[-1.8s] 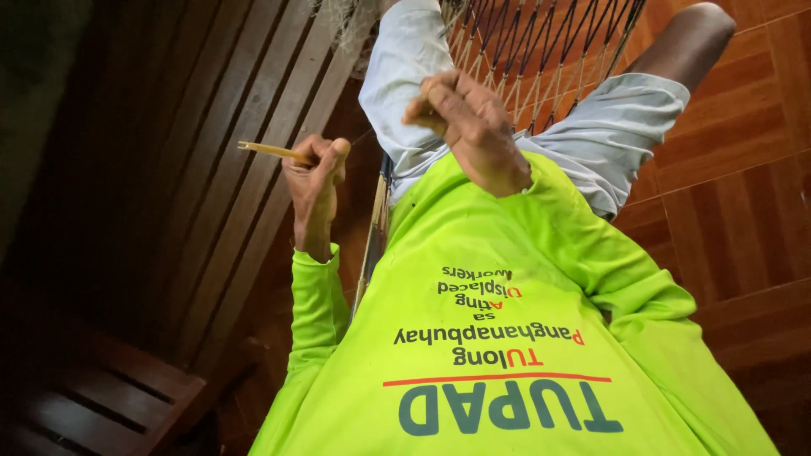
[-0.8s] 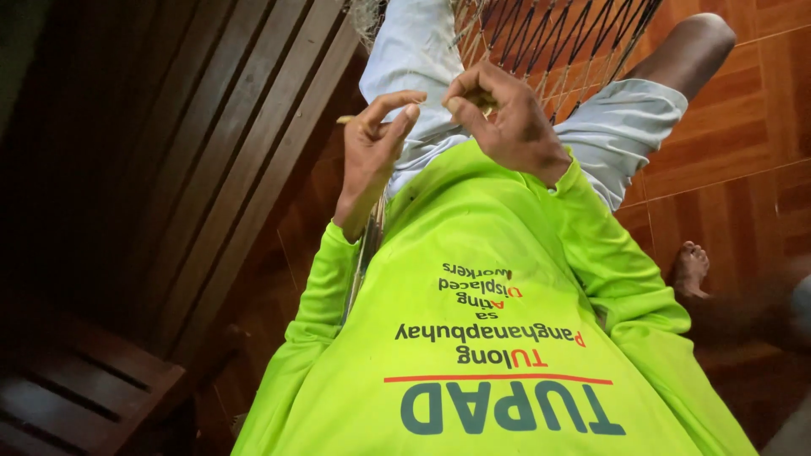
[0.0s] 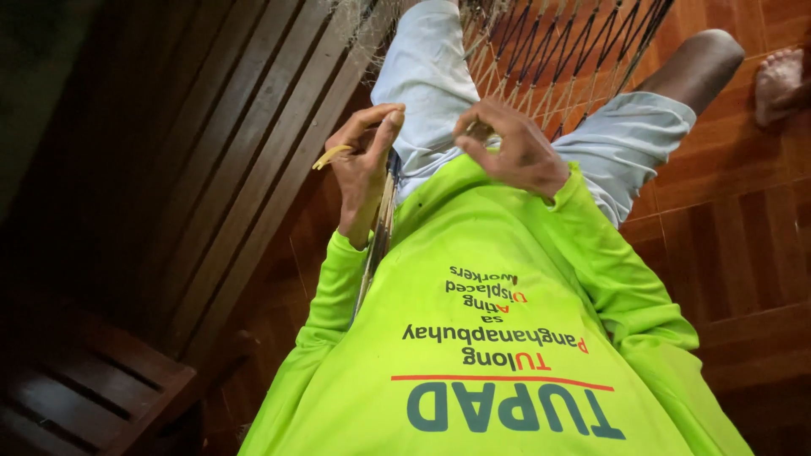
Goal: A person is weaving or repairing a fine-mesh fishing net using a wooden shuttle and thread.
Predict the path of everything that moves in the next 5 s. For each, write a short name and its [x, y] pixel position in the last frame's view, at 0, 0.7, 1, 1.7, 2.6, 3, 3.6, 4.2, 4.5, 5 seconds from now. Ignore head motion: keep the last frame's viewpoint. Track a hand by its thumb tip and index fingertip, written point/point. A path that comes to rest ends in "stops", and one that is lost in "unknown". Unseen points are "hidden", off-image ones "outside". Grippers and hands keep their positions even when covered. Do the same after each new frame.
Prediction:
wooden netting shuttle: [342, 149] [294, 163] [300, 163] [311, 163] [315, 144] [372, 134] [425, 161] [481, 190] [521, 207] [495, 50]
yellow-handled scissors: hidden [494, 139] [506, 162] [448, 154] [474, 143] [448, 133] stops
pale fine-mesh fishing net: [374, 23] [343, 39] [344, 38] [372, 18] outside outside outside outside outside outside
left hand: [398, 111]/[398, 101] [344, 126]/[348, 114] [356, 125]/[354, 113] [376, 133]/[374, 120] [348, 107]/[333, 79] [343, 139]/[354, 75] [418, 135]/[373, 74] [343, 36]/[365, 4] outside [402, 76]/[395, 27]
right hand: [459, 142]/[457, 133] [496, 145]/[482, 121] [511, 180]/[502, 140] [470, 174]/[463, 137] [491, 159]/[482, 131] [467, 136]/[457, 117] [448, 144]/[420, 136] [460, 180]/[456, 164] [482, 199]/[468, 201] [460, 34]/[430, 34]

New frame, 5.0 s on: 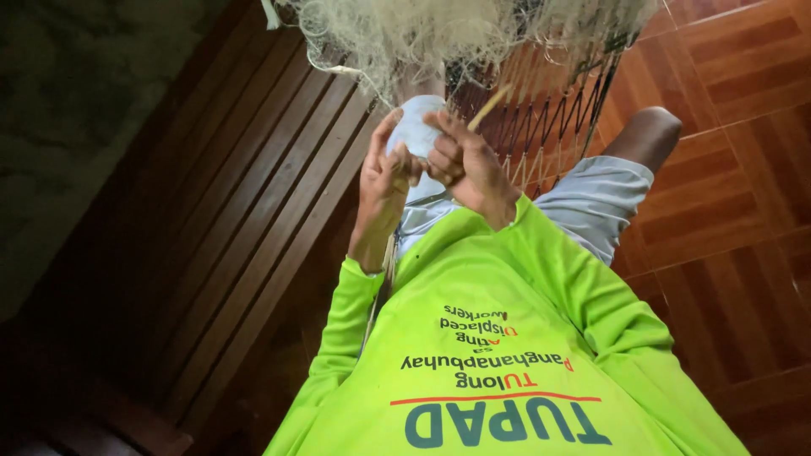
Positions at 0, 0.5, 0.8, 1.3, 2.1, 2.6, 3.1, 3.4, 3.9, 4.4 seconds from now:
wooden netting shuttle: [471, 125] [518, 144] [526, 136] [525, 136] [521, 132] [522, 130] [515, 131] [530, 146] [538, 148] [527, 147]
pale fine-mesh fishing net: [437, 35] [427, 48] [422, 50] [430, 43] [387, 88] [388, 88] [392, 83] [466, 81] [447, 32] [439, 31]
left hand: [400, 147]/[394, 113] [363, 106]/[387, 99] [338, 134]/[352, 118] [330, 139]/[340, 128] [313, 135]/[326, 125] [323, 133]/[333, 123] [296, 128]/[312, 98] [412, 147]/[438, 136] [416, 122]/[436, 121] [423, 131]/[437, 126]
right hand: [443, 115]/[421, 116] [484, 141]/[463, 141] [496, 126]/[472, 131] [496, 126]/[475, 135] [484, 127]/[468, 139] [483, 125]/[469, 138] [476, 130]/[466, 146] [484, 145]/[471, 159] [503, 149]/[488, 159] [490, 147]/[478, 159]

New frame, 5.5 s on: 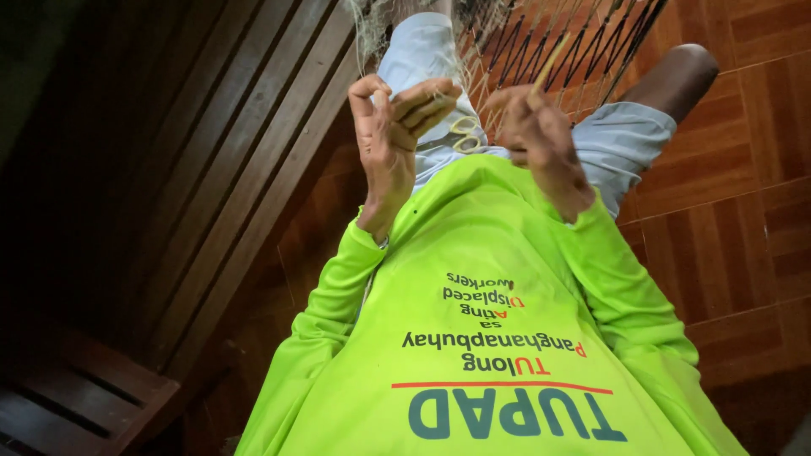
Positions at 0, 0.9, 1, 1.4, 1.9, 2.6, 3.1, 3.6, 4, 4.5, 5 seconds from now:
wooden netting shuttle: [537, 89] [705, 120] [708, 119] [627, 121] [464, 86] [451, 81] [432, 120] [420, 137] [419, 133] [526, 239] [461, 109]
pale fine-mesh fishing net: [428, 15] [398, 10] [401, 9] [413, 12] [411, 12] [435, 6] [446, 1] [434, 6] [432, 0] [421, 6] [419, 9]
left hand: [382, 96]/[390, 96] [340, 84]/[346, 77] [346, 82]/[356, 78] [368, 86]/[374, 80] [362, 90]/[367, 88] [396, 89]/[400, 87] [405, 92]/[410, 90] [400, 95]/[403, 86] [390, 100]/[392, 91] [379, 96]/[390, 88] [370, 103]/[379, 112]
right hand: [517, 99]/[488, 105] [690, 124]/[660, 69] [699, 120]/[665, 80] [640, 123]/[639, 91] [503, 96]/[468, 78] [452, 66]/[445, 71] [415, 147]/[440, 107] [415, 139]/[402, 130] [403, 136]/[404, 123] [485, 225]/[485, 213] [492, 100]/[470, 97]

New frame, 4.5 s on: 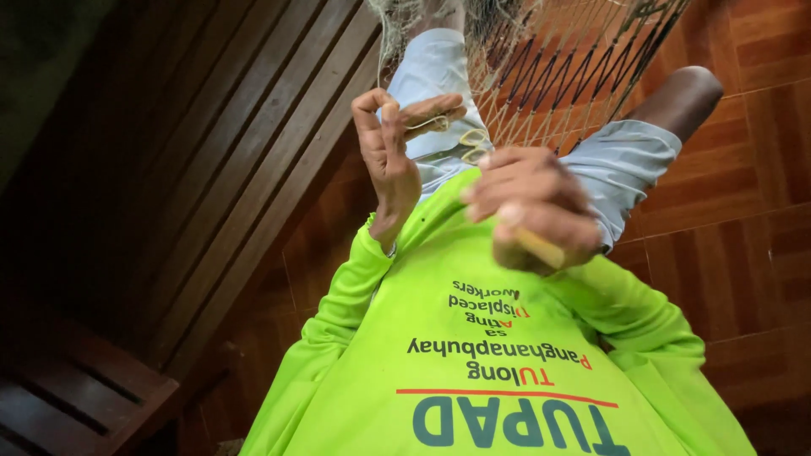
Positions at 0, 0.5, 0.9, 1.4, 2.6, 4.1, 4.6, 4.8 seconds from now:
wooden netting shuttle: [535, 244] [475, 118] [475, 112] [458, 130] [493, 230] [505, 77] [451, 121] [433, 135]
pale fine-mesh fishing net: [441, 20] [438, 23] [445, 26] [473, 30] [490, 40] outside outside outside
left hand: [396, 104]/[407, 96] [387, 110]/[395, 119] [395, 118]/[400, 118] [414, 118]/[421, 83] [433, 64]/[451, 94] [428, 87]/[432, 86] [427, 94]/[432, 89] [421, 91]/[427, 99]
right hand: [495, 230]/[496, 218] [505, 111]/[484, 107] [483, 99]/[472, 106] [469, 122]/[459, 118] [501, 221]/[479, 233] [528, 67]/[502, 66] [424, 133]/[435, 87] [428, 109]/[425, 104]

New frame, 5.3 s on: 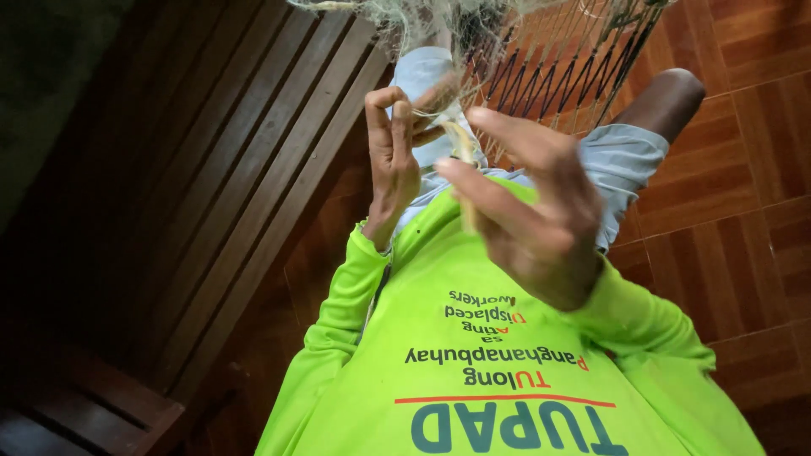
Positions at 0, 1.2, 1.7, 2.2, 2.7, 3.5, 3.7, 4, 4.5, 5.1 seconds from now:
wooden netting shuttle: [464, 171] [446, 121] [433, 123] [414, 147] [444, 189] [514, 259] [444, 291] [424, 281] [452, 164] [495, 134]
pale fine-mesh fishing net: [444, 23] [424, 22] [424, 25] [429, 24] [433, 27] [441, 16] [442, 14] [444, 14] [431, 3] [436, 3]
left hand: [402, 109]/[407, 111] [381, 130]/[385, 124] [385, 130]/[387, 123] [361, 140]/[417, 108] [425, 183]/[426, 102] [448, 124]/[433, 94] [442, 115]/[433, 95] [425, 105]/[423, 99] [366, 119]/[371, 110] [379, 116]/[383, 110]
right hand: [455, 177]/[449, 162] [470, 115]/[447, 110] [440, 101]/[427, 111] [415, 127]/[405, 128] [432, 195]/[428, 176] [544, 210]/[512, 216] [459, 239]/[436, 246] [426, 233]/[398, 237] [440, 89]/[402, 103] [473, 100]/[460, 101]

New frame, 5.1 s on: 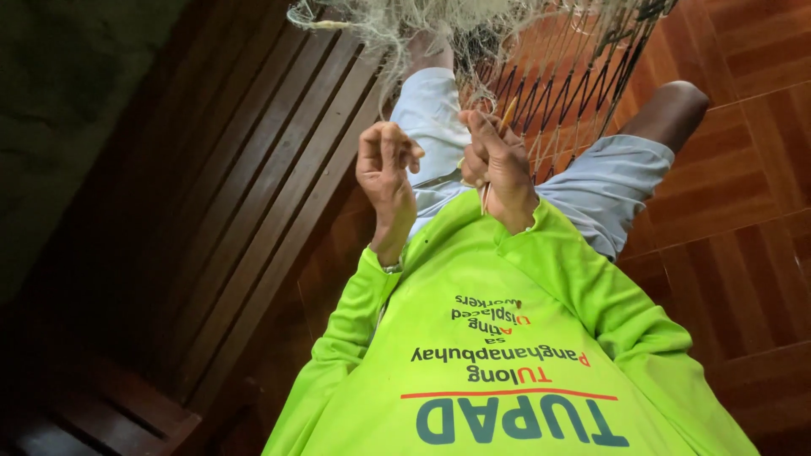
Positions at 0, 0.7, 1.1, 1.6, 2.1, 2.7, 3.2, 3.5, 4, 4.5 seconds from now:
wooden netting shuttle: [497, 146] [472, 157] [485, 159] [493, 158] [490, 163] [481, 166] [477, 163] [482, 158] [489, 156] [491, 157]
pale fine-mesh fishing net: [437, 28] [439, 22] [444, 25] [439, 25] [406, 45] [406, 47] [394, 63] [384, 71] [442, 61] [446, 61]
left hand: [387, 132]/[390, 127] [415, 137]/[419, 139] [438, 142]/[417, 93] [410, 86]/[417, 79] [347, 131]/[355, 119] [378, 132]/[386, 125] [345, 131]/[356, 116] [343, 132]/[345, 119] [391, 129]/[409, 102] [444, 142]/[446, 130]
right hand: [475, 115]/[463, 116] [426, 138]/[422, 125] [452, 132]/[450, 132] [464, 132]/[461, 135] [461, 132]/[461, 134] [451, 139]/[448, 140] [443, 138]/[440, 137] [447, 135]/[446, 133] [452, 132]/[452, 129] [451, 134]/[451, 137]

